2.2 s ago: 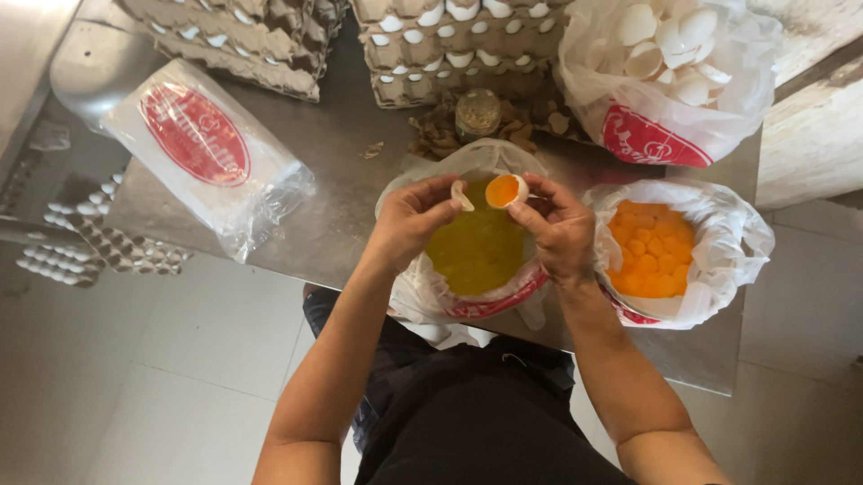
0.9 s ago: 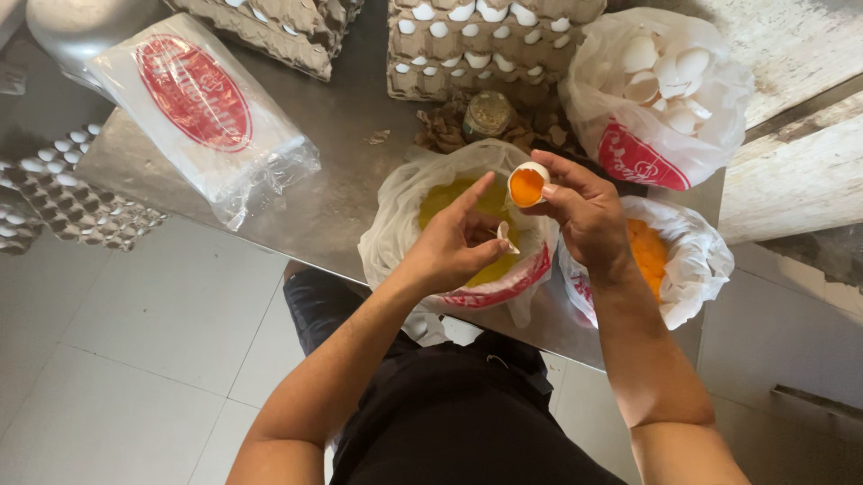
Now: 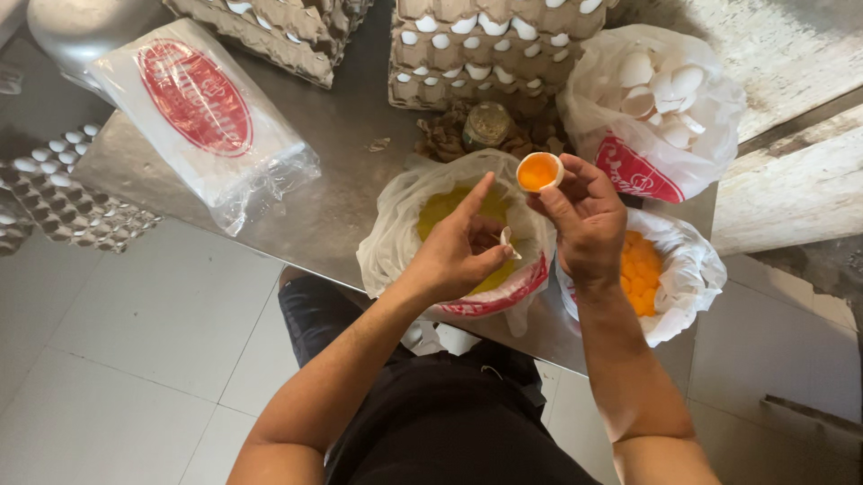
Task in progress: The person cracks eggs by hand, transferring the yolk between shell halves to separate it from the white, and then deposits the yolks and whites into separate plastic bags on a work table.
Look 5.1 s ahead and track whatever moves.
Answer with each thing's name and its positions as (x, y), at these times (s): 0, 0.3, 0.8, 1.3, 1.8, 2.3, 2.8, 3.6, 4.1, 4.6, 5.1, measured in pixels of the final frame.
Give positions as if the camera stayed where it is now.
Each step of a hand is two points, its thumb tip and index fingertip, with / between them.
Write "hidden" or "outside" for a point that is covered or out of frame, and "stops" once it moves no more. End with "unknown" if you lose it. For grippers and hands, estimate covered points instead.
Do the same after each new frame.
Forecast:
large white eggshell half: (539, 172) (534, 172) (532, 182) (534, 188) (527, 189) (522, 167) (516, 160) (510, 164) (540, 193) (653, 265) (551, 223)
small white eggshell half: (510, 244) (512, 246) (506, 245) (514, 249) (514, 248) (502, 245) (501, 235) (498, 227) (476, 222) (491, 222) (494, 218)
left hand: (509, 253)/(489, 172) (511, 257)/(489, 172) (505, 255)/(481, 171) (507, 260)/(489, 174) (509, 262)/(503, 180) (505, 256)/(484, 171) (505, 248)/(485, 157) (500, 237)/(463, 156) (484, 237)/(478, 177) (489, 232)/(486, 202) (491, 229)/(490, 198)
right hand: (549, 191)/(560, 159) (542, 191)/(556, 161) (552, 187)/(549, 160) (561, 184)/(539, 166) (551, 183)/(530, 163) (536, 183)/(541, 150) (523, 180)/(538, 149) (507, 185)/(532, 159) (544, 212)/(559, 191) (641, 278)/(673, 263) (549, 246)/(569, 219)

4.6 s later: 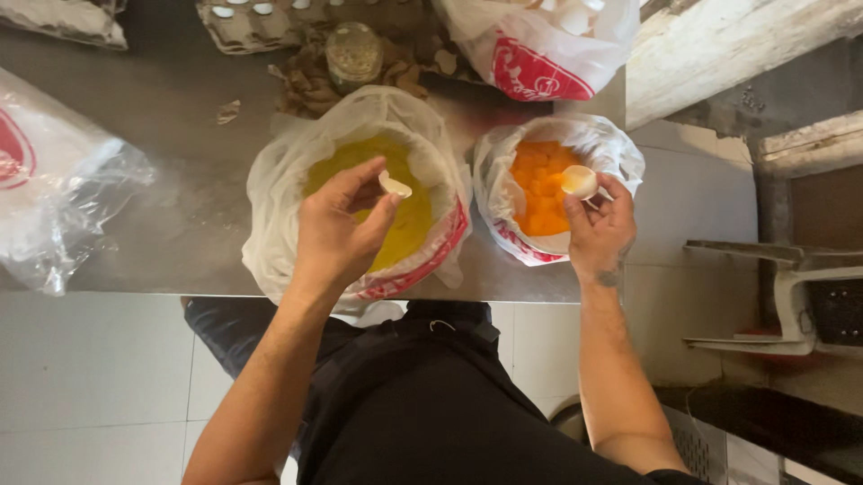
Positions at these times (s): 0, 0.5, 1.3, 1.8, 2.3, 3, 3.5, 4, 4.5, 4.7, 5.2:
large white eggshell half: (580, 182) (463, 167) outside hidden hidden hidden hidden hidden hidden hidden hidden
white egg: hidden hidden hidden outside outside (408, 50) (405, 133) (393, 153) (386, 161) (388, 157) (391, 151)
left hand: (394, 198)/(382, 160) (395, 194)/(384, 157) (300, 203)/(258, 167) (288, 241)/(239, 198) (284, 238)/(236, 200) (293, 246)/(248, 210) (389, 148)/(374, 98) (386, 157)/(376, 134) (390, 169)/(379, 143) (383, 155)/(376, 135) (343, 119)/(345, 107)
right hand: (570, 199)/(598, 176) (468, 193)/(482, 159) outside outside unknown

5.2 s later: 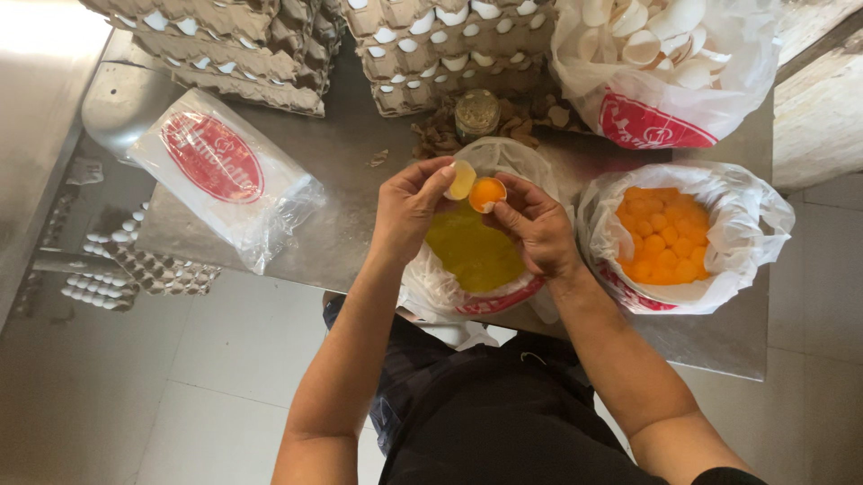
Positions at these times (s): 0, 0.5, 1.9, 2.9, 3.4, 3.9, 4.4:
white egg: (488, 194) (485, 193) (494, 183) (601, 180) (690, 198) (671, 185) outside
white eggshell half: (460, 179) (462, 193) (477, 193) (470, 191) (565, 189) hidden hidden
left hand: (448, 170)/(453, 161) (458, 200)/(461, 183) (462, 190)/(471, 180) (453, 183)/(463, 173) (547, 178)/(553, 170) (652, 184)/(648, 170) (464, 203)/(451, 178)
right hand: (500, 206)/(496, 177) (495, 200)/(489, 173) (499, 209)/(502, 170) (605, 203)/(618, 166) (695, 220)/(706, 187) (672, 208)/(677, 181) (735, 21)/outside

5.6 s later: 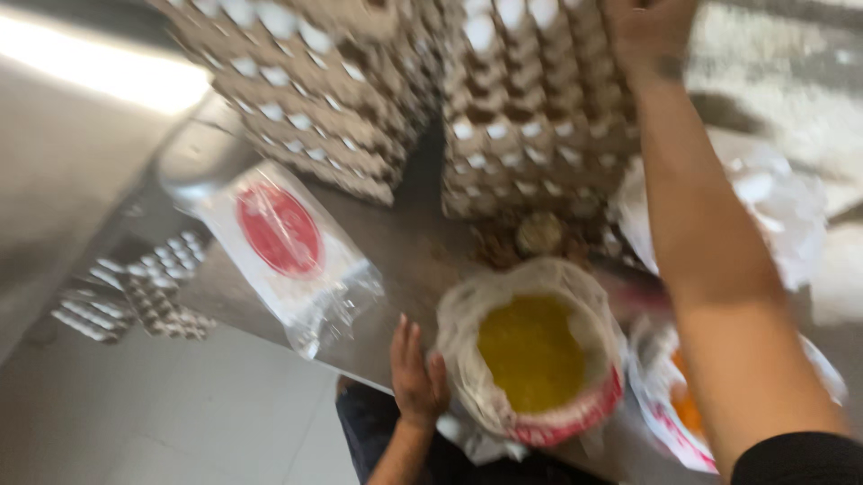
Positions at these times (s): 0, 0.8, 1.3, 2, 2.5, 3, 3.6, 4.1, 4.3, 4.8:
white egg: hidden (585, 232) (576, 273) (562, 307) (554, 305) (561, 297) (567, 308) (564, 312) (564, 312) (564, 304)
left hand: (436, 353)/(415, 326) (439, 354)/(417, 326) (500, 323)/(488, 291) (559, 310)/(552, 291) (549, 303)/(540, 287) (557, 300)/(544, 285) (560, 314)/(558, 291) (562, 316)/(558, 294) (566, 322)/(563, 301) (546, 291)/(538, 275)
right hand: outside (579, 241)/(598, 222) (608, 270)/(583, 267) (611, 293)/(581, 297) (633, 261)/(624, 270) (576, 317)/(573, 284) (563, 320)/(570, 293) (564, 324)/(564, 298) (569, 324)/(564, 301) (578, 322)/(576, 292)

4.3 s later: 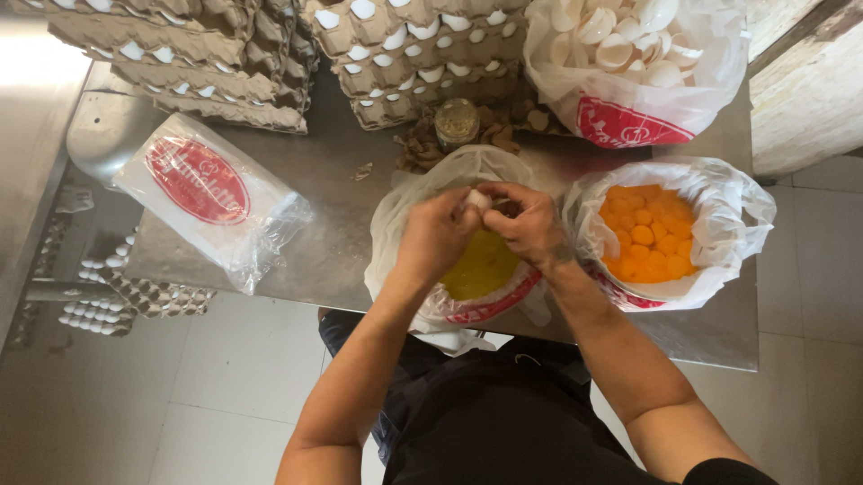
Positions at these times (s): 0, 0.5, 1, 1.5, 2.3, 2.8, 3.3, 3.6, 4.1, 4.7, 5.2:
white egg: (477, 201) (477, 193) (482, 188) (484, 185) (482, 194) (497, 193) (461, 240) (441, 251) (441, 251) (438, 248) (462, 243)
white eggshell half: hidden (453, 182) (436, 165) (460, 196) (453, 188) (464, 198) (450, 187) (449, 193) (451, 189) stops
left hand: (476, 208)/(473, 189) (449, 181)/(447, 169) (437, 174)/(433, 156) (448, 201)/(453, 187) (461, 192)/(454, 174) (448, 193)/(453, 184) (433, 174)/(440, 161) (431, 176)/(441, 163) (433, 175)/(441, 161) (436, 172)/(442, 159) (435, 172)/(449, 162)
right hand: (486, 212)/(481, 191) (492, 207)/(489, 178) (490, 205)/(492, 173) (490, 207)/(487, 182) (482, 219)/(493, 186) (495, 215)/(501, 191) (457, 260)/(509, 192) (440, 271)/(481, 189) (437, 269)/(485, 186) (429, 265)/(487, 195) (461, 263)/(527, 189)

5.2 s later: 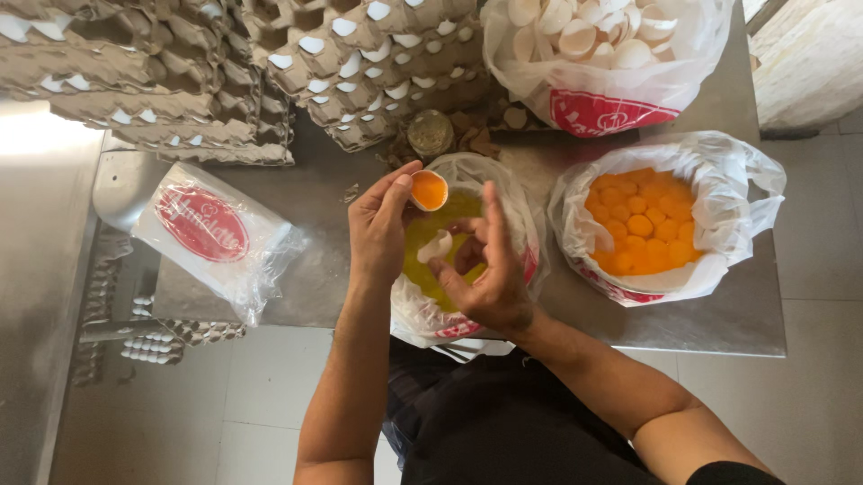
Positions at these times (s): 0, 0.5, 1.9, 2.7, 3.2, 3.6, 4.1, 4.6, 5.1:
white egg: (434, 247) (548, 219) (500, 172) hidden hidden hidden hidden hidden hidden
white egg: hidden hidden hidden hidden outside outside (455, 97) (458, 151) (449, 196)
left hand: (404, 178)/(419, 164) (403, 178)/(419, 164) (494, 188)/(483, 167) (373, 282)/(348, 260) (370, 287)/(342, 266) (369, 283)/(341, 262) (371, 287)/(349, 267) (379, 238)/(360, 213) (449, 203)/(443, 180)
right hand: (436, 266)/(493, 184) (548, 233)/(602, 179) (509, 194)/(512, 165) outside outside outside (445, 114)/(458, 89) (483, 133)/(465, 139) (459, 214)/(454, 175)

